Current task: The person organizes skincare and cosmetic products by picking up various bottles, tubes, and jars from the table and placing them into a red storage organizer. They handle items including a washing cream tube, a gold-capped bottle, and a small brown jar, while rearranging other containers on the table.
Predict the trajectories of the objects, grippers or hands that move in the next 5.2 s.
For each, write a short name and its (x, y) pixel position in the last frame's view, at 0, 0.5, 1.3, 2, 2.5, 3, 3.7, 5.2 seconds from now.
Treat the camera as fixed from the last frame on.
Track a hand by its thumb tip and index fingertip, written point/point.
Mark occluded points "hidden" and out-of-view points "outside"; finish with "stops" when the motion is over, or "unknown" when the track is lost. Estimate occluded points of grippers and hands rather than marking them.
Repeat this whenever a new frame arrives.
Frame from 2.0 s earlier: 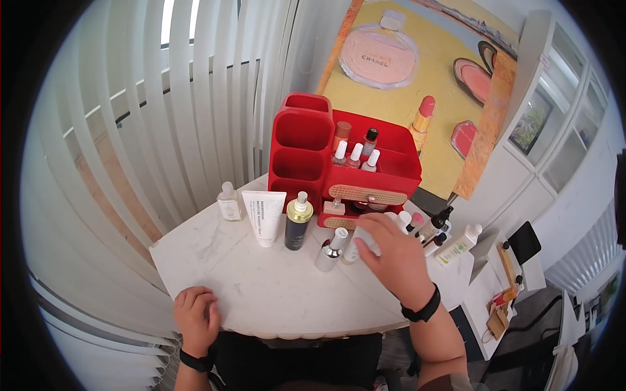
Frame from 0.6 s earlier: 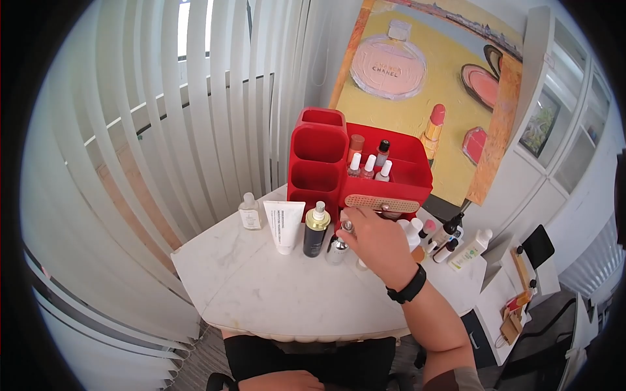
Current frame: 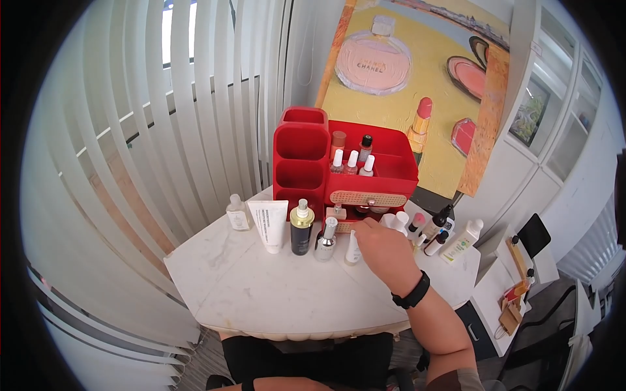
wide white lotion bottle: (394, 225) (394, 225) (388, 239) (373, 246) stops
small amber jar with brown lid: (405, 252) (405, 252) (405, 252) (405, 252) (405, 252) (405, 252) (402, 252) (404, 229)
left hand: outside outside outside outside outside (296, 388)/(295, 384) (216, 326)/(210, 327) (357, 327)/(351, 317)
right hand: (365, 239)/(362, 231) (352, 235)/(347, 226) (396, 227)/(408, 210) (389, 236)/(384, 218) (390, 237)/(384, 219) (409, 253)/(415, 239) (399, 259)/(402, 245) (391, 255)/(393, 232)

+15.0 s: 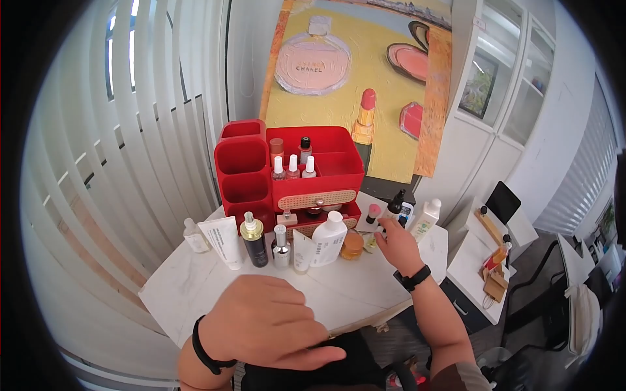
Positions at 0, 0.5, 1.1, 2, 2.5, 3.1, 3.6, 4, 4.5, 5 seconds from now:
small clear yellowish bottle with white cap: (372, 241) (371, 242) (303, 207) (296, 210) (298, 212) (358, 171) (373, 220) (373, 240) (371, 240) (370, 235)
left hand: (335, 349)/(311, 335) (298, 305)/(273, 295) (283, 236)/(281, 205) (297, 229)/(283, 202) (304, 231)/(294, 200) (297, 238)/(302, 221) (299, 242)/(300, 237) (296, 239)/(293, 235) (297, 240)/(293, 235) (304, 244)/(300, 234)
right hand: (379, 235)/(381, 223) (375, 234)/(383, 233) (311, 206)/(309, 186) (298, 206)/(317, 205) (301, 210)/(321, 207) (371, 161)/(376, 177) (375, 214)/(392, 223) (374, 230)/(390, 239) (369, 231)/(386, 239) (397, 215)/(404, 220)

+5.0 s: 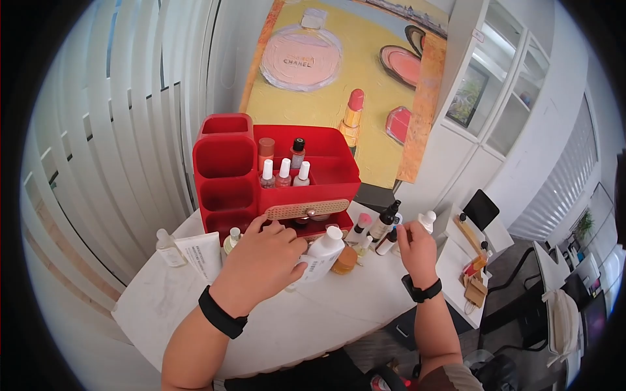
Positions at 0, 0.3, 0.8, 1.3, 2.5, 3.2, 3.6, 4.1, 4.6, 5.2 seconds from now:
small brown spray bottle with black top: (387, 241) (387, 241) (392, 245) (362, 306) (278, 301) (283, 305) (282, 308) (280, 309) stops
left hand: (300, 265)/(296, 254) (327, 270)/(329, 260) (343, 319)/(360, 318) (320, 324)/(327, 296) (295, 322)/(286, 303) (289, 326)/(290, 302) (289, 328)/(291, 304) (296, 327)/(289, 306) stops
right hand: (395, 229)/(401, 234) (392, 239)/(395, 228) (394, 245)/(398, 236) (367, 300)/(361, 281) (288, 306)/(282, 283) (283, 309)/(305, 293) (282, 312)/(304, 295) (286, 305)/(301, 297) (287, 300)/(298, 297) (288, 298)/(299, 298)

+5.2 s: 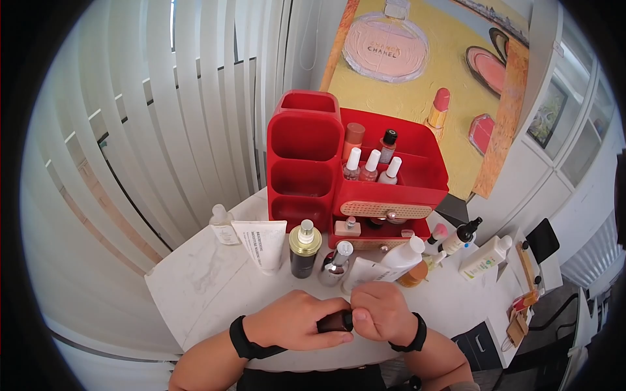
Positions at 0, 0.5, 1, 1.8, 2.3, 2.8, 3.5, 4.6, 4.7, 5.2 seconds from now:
small brown spray bottle with black top: (336, 322) (338, 320) (337, 325) (339, 327) (338, 315) (332, 304) (327, 298) (329, 313) (326, 316) (247, 308)
left hand: (348, 341)/(344, 318) (347, 339)/(343, 316) (347, 343)/(347, 318) (345, 346)/(348, 321) (349, 338)/(349, 306) (345, 324)/(342, 289) (336, 315)/(336, 283) (333, 319)/(336, 269) (334, 322)/(338, 271) (255, 321)/(246, 267)
right hand: (350, 311)/(361, 312) (339, 324)/(370, 311) (344, 319)/(363, 311) (357, 313)/(367, 313) (367, 304)/(355, 294) (341, 322)/(342, 279) (318, 330)/(322, 307) (320, 342)/(330, 319) (319, 346)/(329, 320) (352, 366)/(362, 341)

